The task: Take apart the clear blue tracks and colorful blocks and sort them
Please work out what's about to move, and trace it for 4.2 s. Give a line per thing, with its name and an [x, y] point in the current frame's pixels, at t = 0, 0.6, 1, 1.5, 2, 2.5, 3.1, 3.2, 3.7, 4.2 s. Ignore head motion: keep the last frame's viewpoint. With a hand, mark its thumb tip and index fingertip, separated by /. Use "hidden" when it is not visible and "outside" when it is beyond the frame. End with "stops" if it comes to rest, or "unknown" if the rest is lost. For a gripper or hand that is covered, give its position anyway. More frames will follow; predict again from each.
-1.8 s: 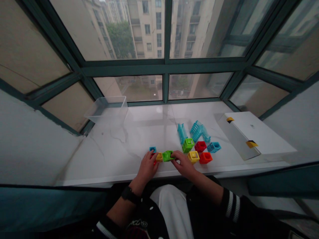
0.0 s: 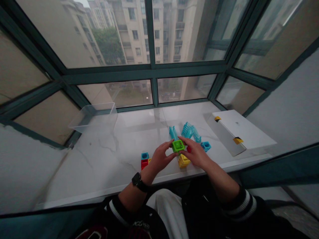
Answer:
green cube block: [178, 146] [186, 138] [182, 141] stops
yellow cube block: [150, 161] [150, 161] [150, 161] [150, 161] [150, 161] [150, 161] [150, 161] [150, 161] [150, 161] [156, 165]
orange cube block: [144, 167] [144, 167] [144, 167] [144, 167] [144, 167] [144, 167] [144, 167] [144, 167] [144, 167] [148, 175]
left hand: [177, 154]/[175, 140] [179, 150]/[178, 142] [179, 150]/[179, 143] [179, 150]/[179, 142] [180, 149]/[179, 141] [148, 152]/[146, 147] [139, 163]/[139, 159] [141, 165]/[140, 158] [146, 166]/[147, 156] [150, 168]/[151, 159]
right hand: [180, 151]/[177, 137] [188, 143]/[185, 132] [184, 145]/[180, 135] [185, 147]/[180, 135] [184, 147]/[180, 135] [184, 147]/[180, 134] [185, 147]/[183, 132] [187, 143]/[185, 131] [156, 170]/[153, 157] [159, 169]/[158, 162]

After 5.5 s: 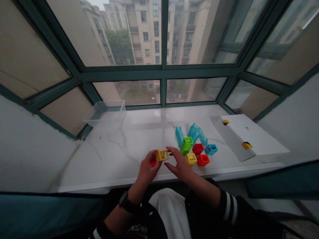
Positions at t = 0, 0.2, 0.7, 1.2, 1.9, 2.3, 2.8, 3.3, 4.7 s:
yellow cube block: [162, 155] [165, 153] [182, 151] [197, 150] [192, 155] stops
red cube block: hidden hidden [152, 160] [152, 160] [152, 160] [152, 160] [152, 160] [152, 160] [161, 164]
blue cube block: [152, 153] [152, 153] [152, 153] [152, 153] [152, 153] [152, 153] [152, 153] [152, 153] [156, 159]
orange cube block: [154, 163] [154, 163] [154, 163] [154, 163] [154, 163] [154, 163] [154, 163] [154, 163] [166, 169]
left hand: [162, 160]/[159, 151] [165, 159]/[161, 151] [181, 160]/[178, 149] [190, 166]/[187, 151] [188, 164]/[188, 156] [187, 165]/[186, 156] [187, 165]/[186, 157] [177, 157]/[176, 151] [153, 165]/[155, 155]
right hand: [166, 163]/[166, 147] [167, 160]/[167, 148] [185, 157]/[183, 145] [199, 155]/[198, 145] [196, 160]/[193, 151] [195, 161]/[193, 152] [195, 161]/[193, 153] [195, 161]/[193, 152] [164, 174]/[162, 161]

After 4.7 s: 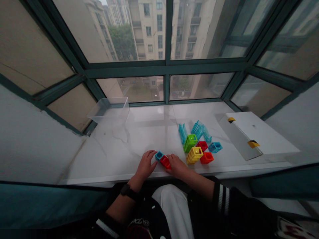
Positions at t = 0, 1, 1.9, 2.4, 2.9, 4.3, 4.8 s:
red cube block: [164, 161] [160, 162] [160, 160] [163, 151] [163, 153] [216, 136] [207, 141]
left hand: [156, 162]/[157, 152] [159, 166]/[160, 160] [156, 164]/[160, 155] [159, 160]/[158, 149] [165, 161]/[160, 150] [163, 163]/[164, 153] [160, 163]/[162, 155]
right hand: [167, 170]/[165, 158] [170, 164]/[169, 160] [161, 165]/[160, 156] [166, 156]/[165, 147] [167, 161]/[163, 151] [211, 141]/[218, 129] [203, 145]/[206, 136]

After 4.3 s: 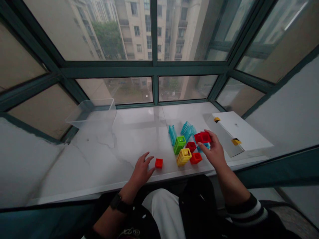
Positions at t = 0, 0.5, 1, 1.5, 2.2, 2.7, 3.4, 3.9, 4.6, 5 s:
red cube block: [202, 138] [195, 143] [193, 143] stops
blue cube block: [146, 165] [146, 165] [146, 165] [146, 165] [143, 164] [141, 158] [153, 160] [155, 156] [199, 142] [212, 142]
left hand: [153, 167]/[154, 157] [150, 168]/[151, 159] [149, 168]/[149, 159] [148, 168]/[148, 160] [144, 169]/[142, 156] [141, 163]/[137, 154] [151, 167]/[146, 153] [153, 163]/[150, 153] [147, 168]/[147, 156] [138, 175]/[139, 166]
right hand: [198, 142]/[204, 130] [192, 146]/[195, 137] [190, 148]/[193, 136] [189, 148]/[192, 136] [190, 148]/[192, 135] [200, 140]/[204, 129] [156, 164]/[152, 150] [157, 167]/[156, 145] [194, 146]/[200, 133] [207, 144]/[212, 137]

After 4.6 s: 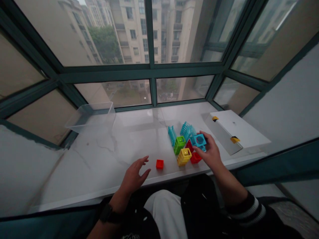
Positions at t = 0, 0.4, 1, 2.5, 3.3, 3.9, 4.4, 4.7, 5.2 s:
blue cube block: [198, 141] [210, 141] [206, 142] stops
orange cube block: [159, 165] [159, 165] [159, 165] [160, 164] [147, 160] [156, 158] [158, 159] [162, 159] [203, 143]
left hand: [148, 169]/[148, 157] [140, 177]/[140, 168] [140, 177]/[141, 168] [157, 169]/[160, 160] [149, 166]/[144, 157] [156, 167]/[151, 153] [157, 168]/[153, 157] [160, 170]/[157, 157] [151, 175]/[150, 165]
right hand: [194, 146]/[199, 132] [207, 143]/[211, 136] [201, 146]/[205, 141] [212, 149]/[218, 143] [159, 164]/[157, 152] [159, 165]/[159, 152] [157, 168]/[156, 151] [161, 169]/[160, 149] [198, 149]/[203, 135]

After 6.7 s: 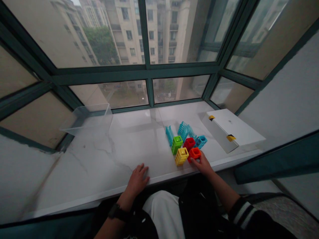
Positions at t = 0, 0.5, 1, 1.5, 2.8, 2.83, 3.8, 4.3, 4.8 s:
yellow cube block: [183, 153] [183, 153] [183, 153] [183, 153] [183, 154] [183, 155] [156, 162] [158, 160] [152, 159]
yellow cube block: [180, 159] [180, 159] [180, 159] [180, 159] [180, 160] [180, 161] [145, 163] [147, 148] [145, 146]
yellow cube block: [178, 163] [178, 163] [178, 163] [178, 163] [178, 165] [178, 165] hidden hidden [131, 163]
left hand: [146, 178]/[147, 167] [146, 177]/[147, 168] [138, 172]/[140, 167] [136, 174]/[140, 168] [135, 175]/[140, 168] [136, 175]/[140, 168] [148, 165]/[146, 157] [148, 150]/[147, 139] [153, 163]/[153, 154]
right hand: [191, 158]/[193, 151] [190, 159]/[192, 151] [205, 153]/[202, 156] [207, 152]/[204, 157] [184, 159]/[176, 152] [183, 160]/[175, 153] [158, 166]/[158, 161] [162, 164]/[160, 155] [156, 162]/[153, 154]

